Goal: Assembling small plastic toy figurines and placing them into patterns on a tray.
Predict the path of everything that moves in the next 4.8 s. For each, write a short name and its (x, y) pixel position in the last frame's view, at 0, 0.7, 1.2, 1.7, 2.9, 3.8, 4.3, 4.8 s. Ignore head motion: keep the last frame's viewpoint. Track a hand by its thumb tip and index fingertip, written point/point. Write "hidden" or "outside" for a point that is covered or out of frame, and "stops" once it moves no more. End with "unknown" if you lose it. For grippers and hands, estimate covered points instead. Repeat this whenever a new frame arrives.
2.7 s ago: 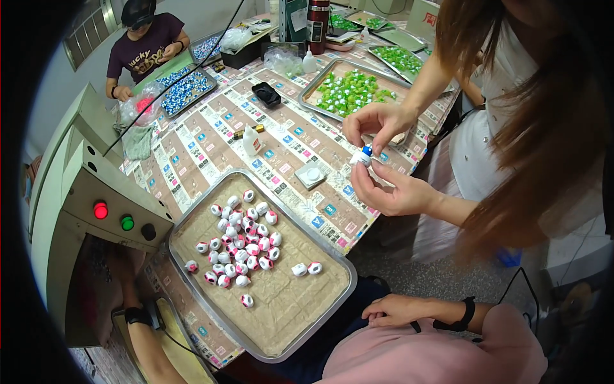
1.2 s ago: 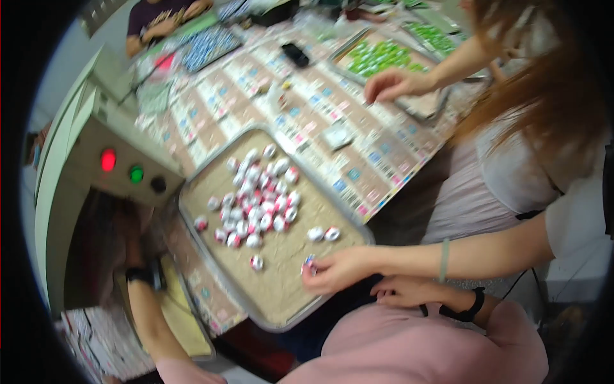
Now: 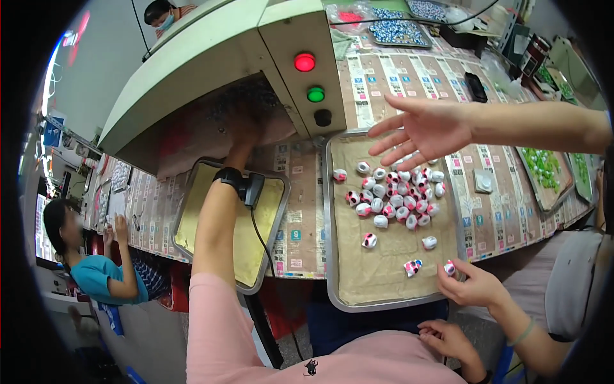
handful of blue figurine bodies: hidden hidden (338, 181) (485, 201) (420, 220) (426, 231) stops
left hand: (263, 110)/(252, 102) (258, 107)/(257, 108) (346, 149)/(350, 165) (497, 202)/(486, 198) (429, 223)/(425, 216) (393, 212)/(398, 206) (369, 250)/(378, 241) (380, 264)/(388, 253)

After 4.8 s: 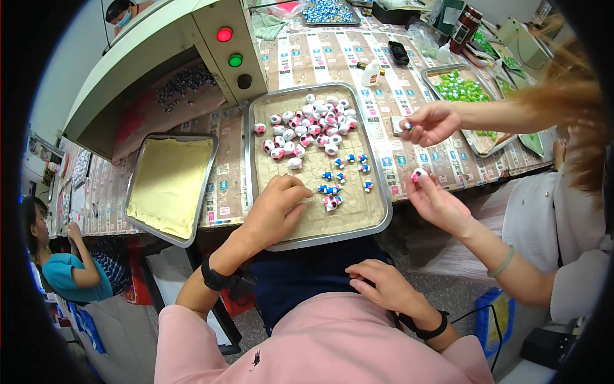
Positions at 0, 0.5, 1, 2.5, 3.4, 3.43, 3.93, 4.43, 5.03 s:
assembled pink, white and blue figurine: (332, 203) (332, 202) (333, 203) (286, 213) stops
left hand: (302, 206)/(309, 195) (320, 202)/(335, 188) (329, 215)/(332, 199) (274, 204)/(277, 194) (272, 200)/(274, 191) (272, 201)/(273, 191) (269, 201)/(271, 192) (271, 199)/(272, 191) (279, 191)/(279, 182)

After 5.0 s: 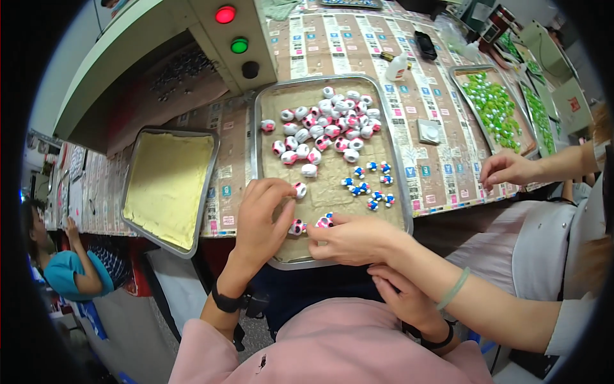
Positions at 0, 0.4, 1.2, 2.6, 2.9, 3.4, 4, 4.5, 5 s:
pink and white figurine head: (299, 190) (303, 189) (338, 235) (371, 241) stops
blue and white figurine body: (372, 204) (372, 204) (375, 204) (383, 241) stops
left hand: (292, 201)/(293, 192) (303, 196)/(302, 184) (342, 244)/(344, 223) (372, 250)/(376, 230) stops
right hand: (375, 281)/(372, 275) (401, 258)/(400, 249) (377, 211)/(380, 199) (382, 251)/(383, 237) (383, 250)/(383, 232) (384, 248)/(384, 235) (380, 252)/(378, 243) (383, 250)/(383, 237) (387, 246)/(384, 227)

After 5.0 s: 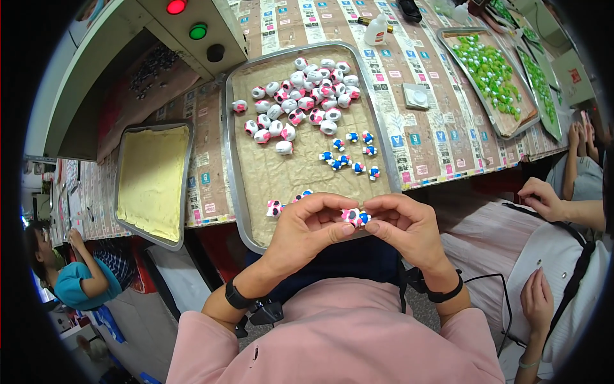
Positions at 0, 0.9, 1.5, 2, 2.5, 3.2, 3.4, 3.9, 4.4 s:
pink and white figurine head: (350, 217) (351, 217) (349, 214) (352, 213) (353, 214) (355, 213) (358, 212) (360, 207) (364, 212)
blue and white figurine body: (364, 218) (365, 221) (368, 218) (371, 217) (368, 221) (371, 214) (372, 214) (383, 212) (380, 214)
left hand: (351, 227)/(353, 207) (354, 231)/(354, 205) (349, 227)/(348, 200) (351, 226)/(351, 200) (352, 226)/(354, 201) (357, 223)/(357, 203) (358, 222)/(358, 201) (362, 219)/(366, 197) (358, 208)/(368, 204)
right hand: (370, 225)/(366, 204) (370, 229)/(368, 215) (374, 228)/(372, 211) (377, 225)/(371, 207) (373, 228)/(367, 209) (377, 222)/(371, 200) (377, 220)/(370, 202) (385, 219)/(381, 206) (390, 225)/(386, 213)

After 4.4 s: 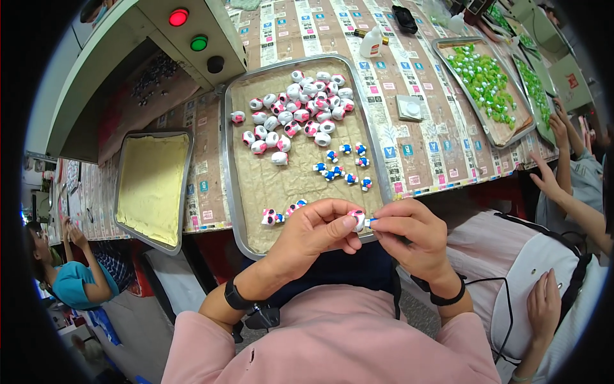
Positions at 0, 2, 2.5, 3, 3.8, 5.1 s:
pink and white figurine head: (356, 221) (369, 229) (364, 229) (355, 220) (348, 213) (324, 235)
blue and white figurine body: (371, 223) (381, 229) (377, 229) (383, 219) (424, 120) (412, 166)
left hand: (350, 216)/(360, 213) (354, 221)/(369, 231) (352, 223)/(364, 231) (351, 226)/(359, 212) (347, 219)/(350, 200) (325, 243)/(323, 227)
right hand: (381, 233)/(377, 222) (390, 236)/(389, 225) (384, 238)/(383, 225) (388, 224)/(381, 209) (430, 124)/(430, 115) (415, 170)/(412, 159)

